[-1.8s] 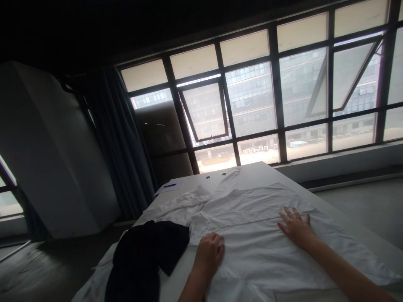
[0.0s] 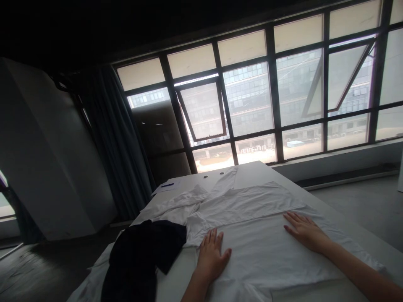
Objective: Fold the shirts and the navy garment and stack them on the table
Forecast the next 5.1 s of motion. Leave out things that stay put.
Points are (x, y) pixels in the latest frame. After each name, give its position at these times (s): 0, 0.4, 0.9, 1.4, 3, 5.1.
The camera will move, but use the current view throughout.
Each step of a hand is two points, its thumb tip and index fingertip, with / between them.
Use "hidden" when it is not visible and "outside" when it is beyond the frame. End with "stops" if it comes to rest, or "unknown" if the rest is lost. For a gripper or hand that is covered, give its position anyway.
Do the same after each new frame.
white long-sleeved shirt: (258, 232) (258, 232) (257, 230) (259, 229) (254, 223) (252, 220)
right hand: (285, 227)/(284, 215) (299, 220)/(299, 210) (270, 247)/(266, 228) (290, 238)/(287, 224) (282, 235)/(279, 220) outside

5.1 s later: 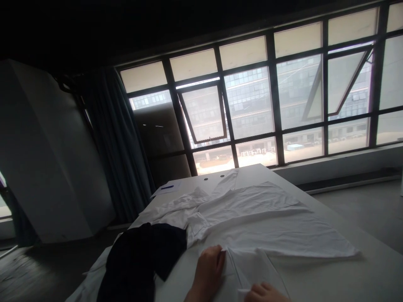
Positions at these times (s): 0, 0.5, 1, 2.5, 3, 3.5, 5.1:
white long-sleeved shirt: (255, 224) (257, 225) (257, 228) (257, 240) (259, 240) (260, 242) (262, 246)
left hand: (223, 251)/(224, 261) (223, 265)/(220, 265) (217, 277)/(216, 251) (272, 298)/(273, 296) unknown
right hand: outside (240, 294)/(234, 281) (260, 209)/(261, 206) (261, 205)/(256, 191) (266, 213)/(266, 202) (252, 223)/(253, 212) (253, 223)/(253, 212)

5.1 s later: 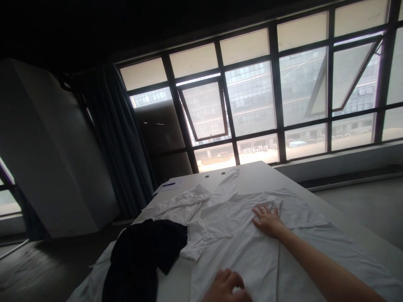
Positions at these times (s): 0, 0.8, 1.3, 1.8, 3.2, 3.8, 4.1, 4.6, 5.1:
white long-sleeved shirt: (262, 242) (263, 241) (263, 240) (262, 240) (264, 244) (266, 248) (269, 252) (267, 251) (272, 261)
left hand: outside/(244, 296) outside (264, 294)/(267, 266) (268, 291)/(270, 273) (224, 295)/(220, 256) (218, 291)/(217, 263) (221, 294)/(221, 273) (228, 255)/(221, 234) (230, 274)/(224, 252)
right hand: (253, 219)/(253, 209) (253, 220)/(254, 208) (253, 221)/(253, 209) (257, 211)/(262, 202) (262, 274)/(256, 245) (356, 273)/(348, 256) (333, 256)/(332, 248) (291, 236)/(295, 220) (307, 249)/(303, 237)

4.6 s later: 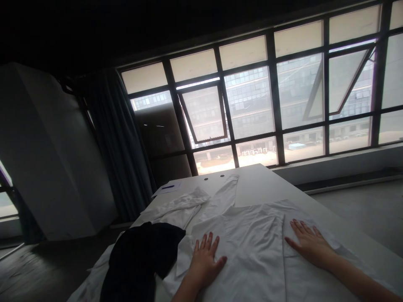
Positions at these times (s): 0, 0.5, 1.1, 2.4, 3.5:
white long-sleeved shirt: (263, 254) (267, 263) (265, 260) (264, 259) (263, 255)
left hand: (225, 258)/(219, 237) (227, 276)/(221, 255) (222, 254)/(217, 237) (213, 228)/(210, 227) (215, 230)/(213, 226)
right hand: (286, 238)/(291, 223) (301, 252)/(298, 240) (248, 242)/(250, 227) stops

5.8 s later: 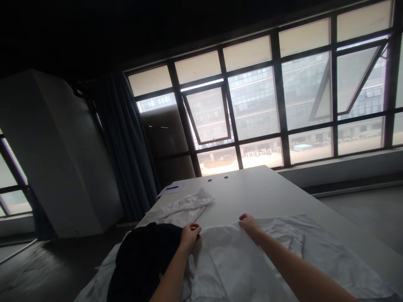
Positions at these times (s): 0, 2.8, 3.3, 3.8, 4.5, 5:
white long-sleeved shirt: (264, 263) (275, 262) (275, 263) (273, 259) (268, 248) (268, 247)
left hand: (201, 224)/(199, 223) (234, 219)/(233, 220) (234, 240)/(227, 227) (247, 277)/(235, 251) (240, 244)/(233, 229) (234, 269)/(228, 246)

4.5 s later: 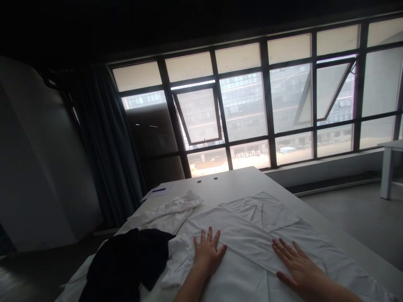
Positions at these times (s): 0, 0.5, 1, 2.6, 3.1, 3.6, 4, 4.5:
white long-sleeved shirt: (252, 247) (252, 246) (252, 248) (250, 244) (250, 237) stops
left hand: (225, 245)/(219, 230) (218, 271)/(213, 248) (198, 279)/(192, 257) outside/(225, 288) (191, 273)/(191, 275) (188, 256)/(189, 265) (187, 252)/(185, 264) (187, 253)/(187, 260)
right hand: (278, 272)/(270, 246) (284, 258)/(281, 245) unknown

